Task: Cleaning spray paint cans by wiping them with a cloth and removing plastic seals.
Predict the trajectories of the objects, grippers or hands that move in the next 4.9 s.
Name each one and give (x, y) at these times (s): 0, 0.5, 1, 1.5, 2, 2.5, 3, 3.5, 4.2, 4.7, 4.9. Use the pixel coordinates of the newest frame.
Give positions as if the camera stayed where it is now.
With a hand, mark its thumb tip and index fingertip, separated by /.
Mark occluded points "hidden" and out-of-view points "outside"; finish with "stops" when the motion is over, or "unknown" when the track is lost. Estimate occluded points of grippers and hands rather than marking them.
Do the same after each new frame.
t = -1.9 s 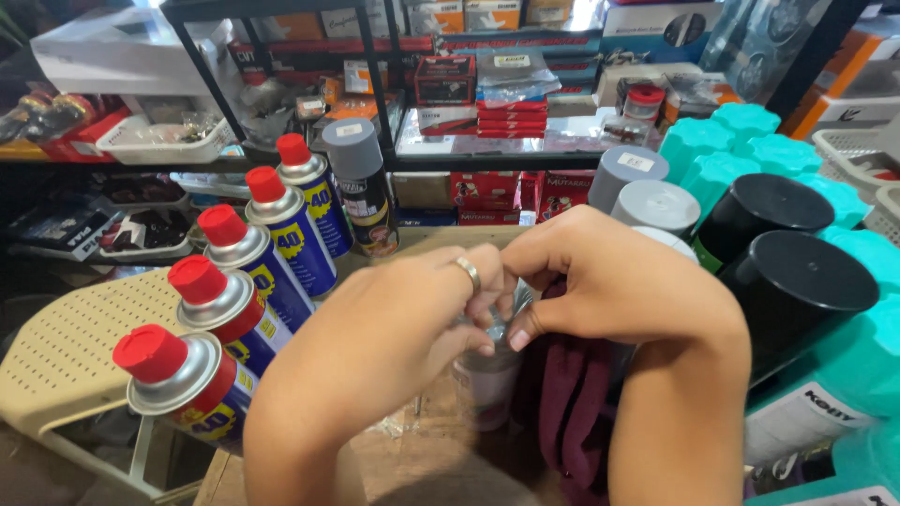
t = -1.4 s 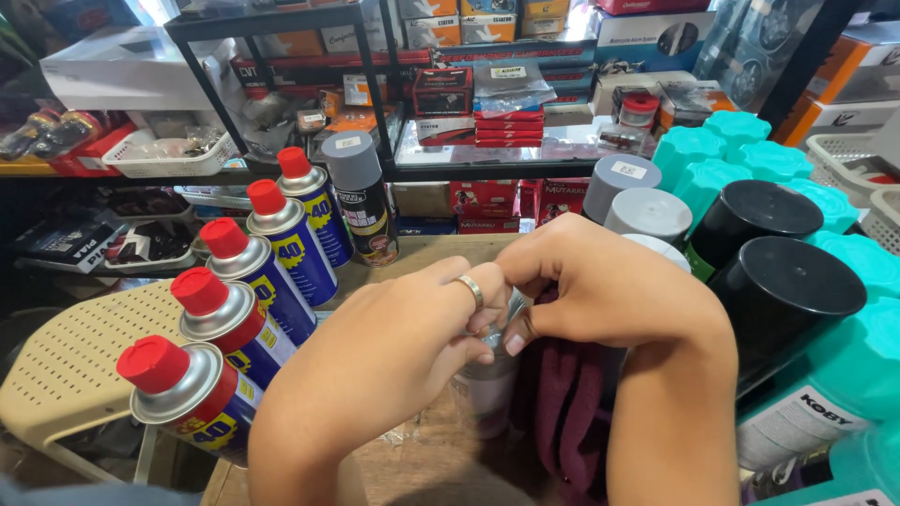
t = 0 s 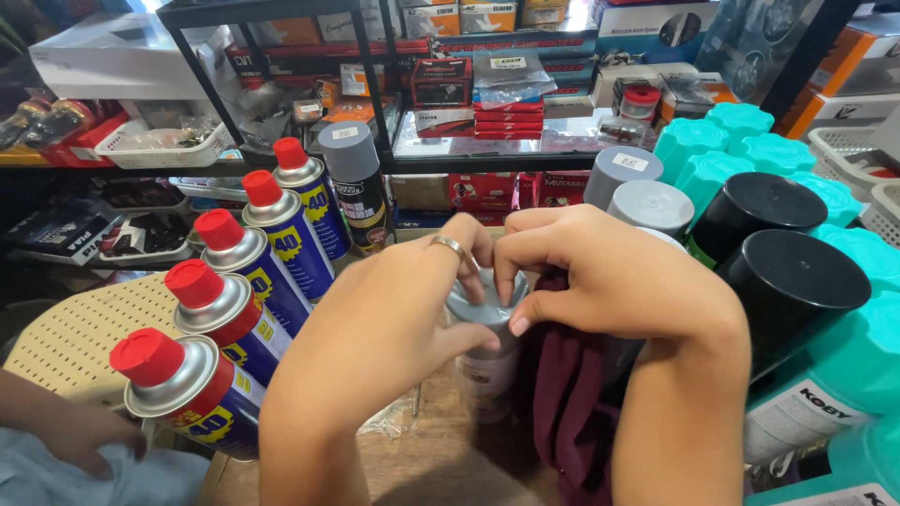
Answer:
silver spray can with plastic-wrapped grey cap: (488, 357) (477, 359) (475, 363) (470, 352) (474, 347) (482, 352) (468, 356) (468, 354) (480, 363) (476, 363) (471, 365)
left hand: (482, 354)/(480, 277) (476, 351)/(470, 311) (482, 349)/(469, 313) (493, 330)/(468, 288) (495, 309)/(465, 271) (480, 373)/(489, 310) (462, 362)/(476, 307) (499, 358)/(488, 256) (499, 366)/(488, 273) (493, 365)/(477, 287) (492, 369)/(471, 295)
right hand: (529, 329)/(519, 303) (521, 331)/(517, 306) (524, 323)/(516, 300) (494, 352)/(493, 297) (497, 330)/(505, 276) (514, 355)/(506, 301) (527, 343)/(504, 311) (518, 345)/(513, 292) (528, 296)/(500, 287) (536, 298)/(511, 298) (528, 312)/(491, 294)

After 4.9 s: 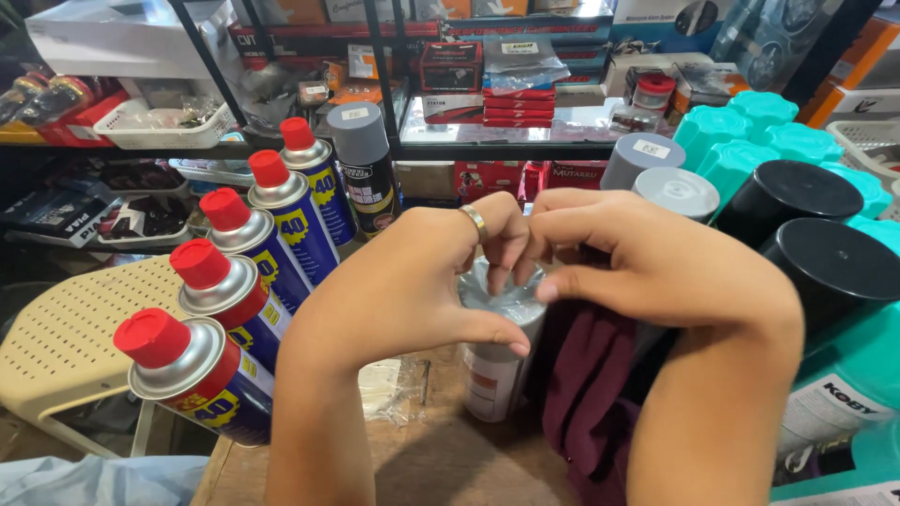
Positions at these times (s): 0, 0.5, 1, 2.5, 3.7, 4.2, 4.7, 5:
silver spray can with plastic-wrapped grey cap: (498, 350) (495, 351) (490, 342) (495, 335) (484, 345) (482, 345) (488, 335) (485, 332)
left hand: (520, 354)/(500, 277) (505, 349)/(496, 275) (498, 342)/(481, 277) (490, 331)/(475, 252) (500, 336)/(472, 296) (504, 334)/(468, 299) (495, 334)/(480, 283) (488, 325)/(475, 277)
right hand: (556, 297)/(518, 277) (537, 321)/(517, 285) (541, 308)/(509, 282) (521, 304)/(502, 269) (530, 309)/(509, 288) (534, 309)/(517, 290) (525, 304)/(506, 271) (518, 304)/(505, 268)

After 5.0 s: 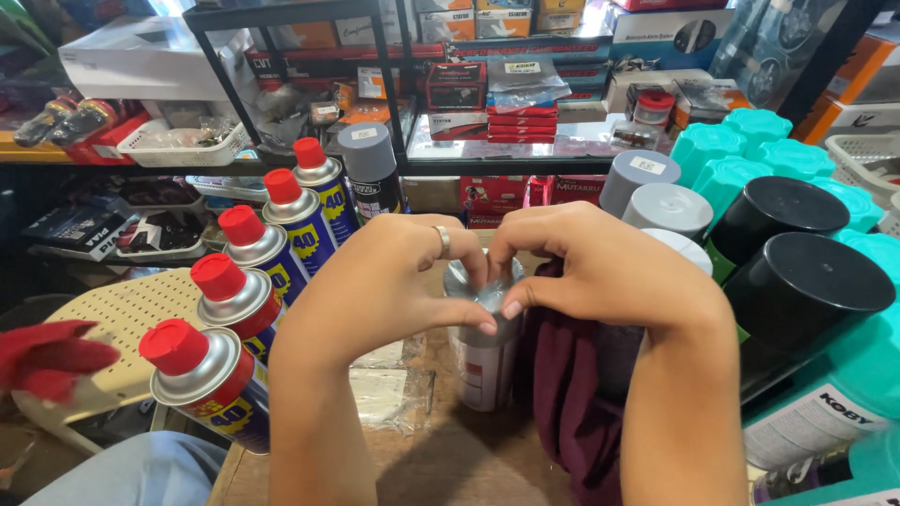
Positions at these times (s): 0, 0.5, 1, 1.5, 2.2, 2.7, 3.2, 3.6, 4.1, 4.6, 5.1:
silver spray can with plastic-wrapped grey cap: (484, 342) (488, 343) (488, 335) (497, 318) (493, 319) (481, 315) (472, 310) stops
maroon cloth: (574, 379) (579, 384) (576, 373) (571, 375) (573, 378) (566, 376) (564, 377) (563, 370) (556, 377) stops
left hand: (487, 335)/(475, 289) (504, 354)/(488, 307) (526, 325)/(486, 277) (483, 226)/(484, 255) (453, 217)/(478, 260) (423, 186)/(449, 250) (356, 161)/(396, 222) (452, 181)/(425, 141) (477, 203)/(444, 167) (474, 226)/(451, 177) (451, 247)/(445, 257)
right hand: (516, 315)/(503, 281) (532, 341)/(529, 302) (528, 313)/(514, 279) (545, 294)/(512, 261) (555, 276)/(514, 262) (548, 283)/(504, 266) (544, 265)/(498, 241) (537, 201)/(525, 192) (487, 214)/(518, 255) (484, 224)/(518, 266) (486, 243)/(527, 275)

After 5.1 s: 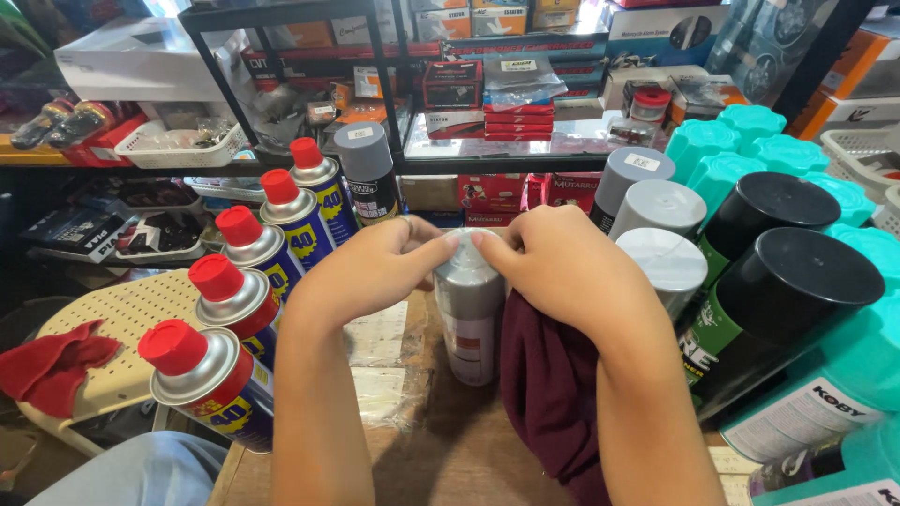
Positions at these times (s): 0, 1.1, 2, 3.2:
left hand: (449, 246)/(443, 256) (448, 250)/(464, 272) (445, 248)/(464, 282) (454, 251)/(457, 262)
right hand: (484, 242)/(525, 273) (499, 227)/(506, 253) (501, 231)/(511, 263) (494, 241)/(509, 271)

